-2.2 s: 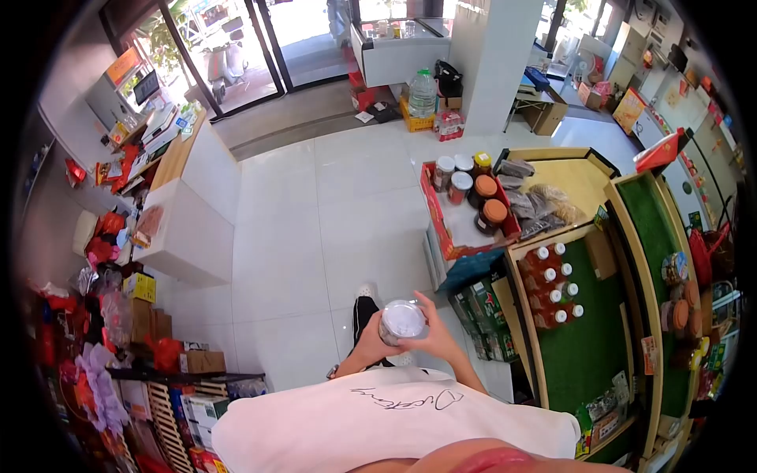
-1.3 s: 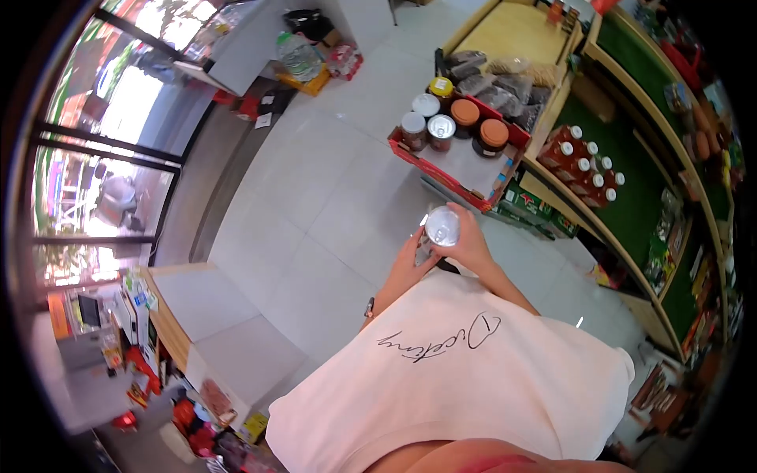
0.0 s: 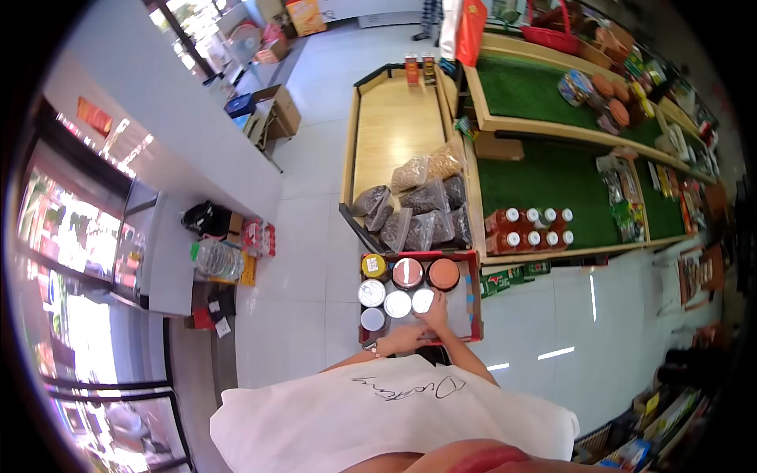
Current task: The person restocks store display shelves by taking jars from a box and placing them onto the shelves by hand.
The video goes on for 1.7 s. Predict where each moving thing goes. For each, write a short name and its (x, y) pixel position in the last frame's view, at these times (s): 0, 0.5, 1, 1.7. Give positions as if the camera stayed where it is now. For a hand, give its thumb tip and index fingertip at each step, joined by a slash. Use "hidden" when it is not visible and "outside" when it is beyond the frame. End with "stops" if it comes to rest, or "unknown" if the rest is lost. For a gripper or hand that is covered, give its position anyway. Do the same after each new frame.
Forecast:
left hand: (429, 343)/(432, 331) (367, 360)/(372, 349) (431, 372)/(439, 363) (475, 348)/(478, 341)
right hand: (414, 313)/(434, 287) (429, 345)/(431, 342) (441, 421)/(446, 421) (460, 450)/(456, 449)

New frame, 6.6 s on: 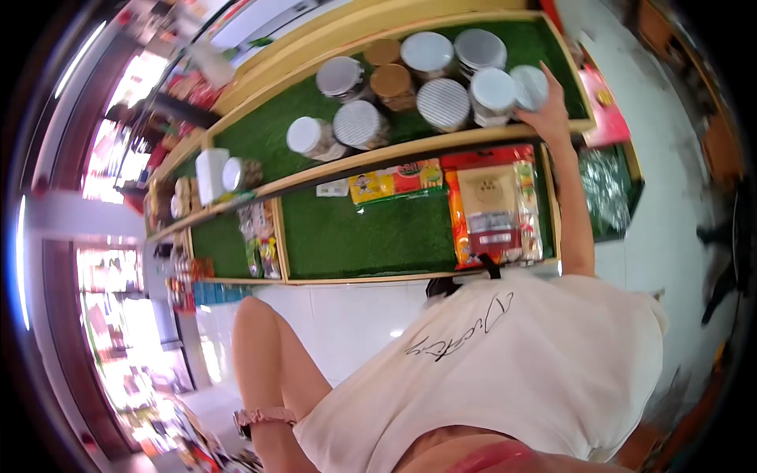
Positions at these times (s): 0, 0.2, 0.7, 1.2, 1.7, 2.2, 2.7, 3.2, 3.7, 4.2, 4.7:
clear jar with patterned silver lid: hidden (543, 93) (491, 225) (319, 447) (308, 452) (243, 421) (230, 399) (196, 387) (190, 376) (169, 360) (166, 348)

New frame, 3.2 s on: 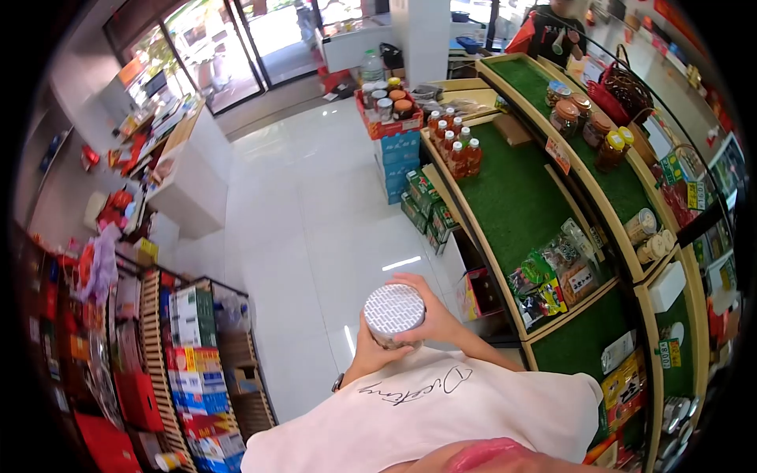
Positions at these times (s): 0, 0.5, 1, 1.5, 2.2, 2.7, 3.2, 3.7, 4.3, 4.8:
clear jar with patterned silver lid: (394, 313) (366, 238) (343, 135) (344, 112) (307, 80) (338, 67) (363, 66) (367, 57) (371, 75) (381, 97)
left hand: (412, 349)/(380, 302) (378, 276)/(360, 240) (352, 166)/(339, 148) (347, 133)/(342, 124) (304, 93)/(310, 89) (331, 79)/(343, 71) (353, 77)/(369, 69) (357, 66)/(376, 61) (358, 79)/(369, 81) (353, 83)/(363, 86)
right hand: (396, 341)/(397, 278) (362, 257)/(372, 213) (339, 147)/(349, 119) (339, 117)/(351, 103) (301, 85)/(318, 75) (330, 74)/(348, 63) (354, 70)/(375, 64) (358, 61)/(377, 58) (365, 80)/(382, 79) (375, 100)/(389, 101)

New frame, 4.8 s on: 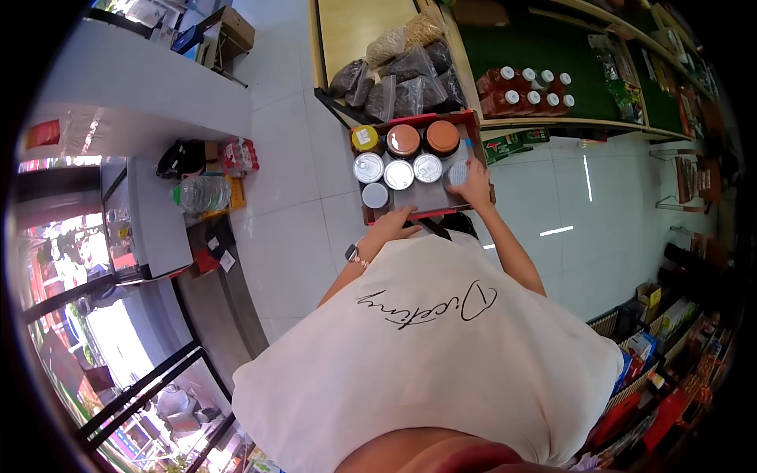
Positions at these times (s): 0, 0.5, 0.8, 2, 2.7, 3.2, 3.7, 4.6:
left hand: (419, 230)/(415, 209) (424, 238)/(423, 219) (482, 236)/(483, 217) (563, 175)/(558, 174) (622, 165)/(618, 163) (661, 158)/(658, 155) (665, 132)/(664, 132) (712, 114)/(711, 111)
right hand: (452, 188)/(469, 162) (453, 179)/(469, 162) (511, 237)/(517, 230) (599, 268)/(601, 262) (618, 256)/(618, 255) (676, 210)/(676, 210) (665, 216)/(664, 216) unknown

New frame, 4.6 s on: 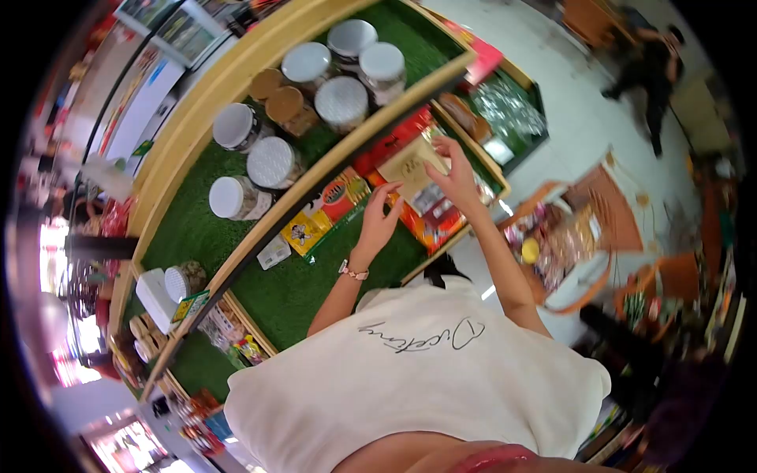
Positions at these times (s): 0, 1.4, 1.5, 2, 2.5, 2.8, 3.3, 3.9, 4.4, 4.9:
clear jar with plain white lid: (382, 69) (439, 426) (449, 444) outside outside outside outside outside outside outside
left hand: (400, 201)/(398, 186) (466, 415)/(423, 427) (473, 428)/(436, 442) (460, 460)/(440, 470) outside outside outside outside outside outside
right hand: (427, 166)/(436, 141) (464, 441)/(416, 436) (472, 455)/(429, 457) outside outside outside outside outside outside outside

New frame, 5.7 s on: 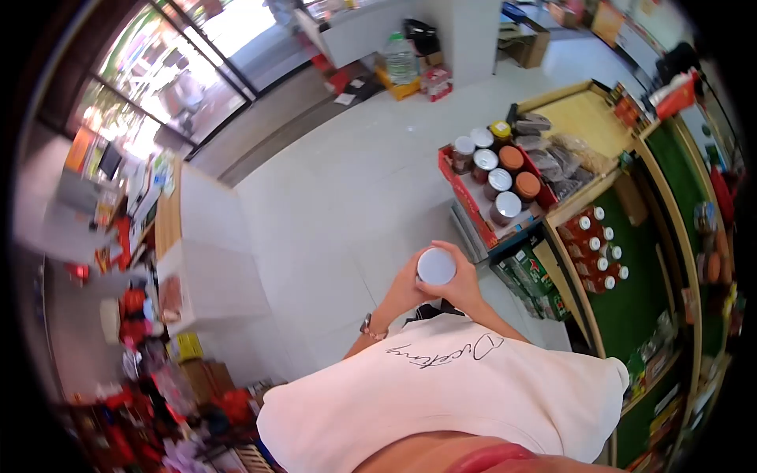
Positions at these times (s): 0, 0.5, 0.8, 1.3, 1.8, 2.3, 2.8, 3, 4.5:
clear jar with plain white lid: (435, 267) (471, 186) (492, 165) (488, 167) (477, 157) (476, 157) hidden hidden hidden
left hand: (442, 292)/(431, 250) (467, 212)/(462, 179) (481, 181)/(491, 159) (473, 181)/(487, 163) (460, 169)/(477, 165) (468, 180)/(473, 184) (462, 257)/(462, 260) (472, 274)/(474, 274) (554, 388)/(552, 382)
right hand: (423, 282)/(438, 242) (466, 208)/(474, 174) (482, 183)/(496, 161) (477, 179)/(493, 165) (465, 171)/(482, 163) (456, 205)/(461, 209) (410, 316)/(408, 319) (399, 326)/(397, 325) (483, 438)/(487, 437)

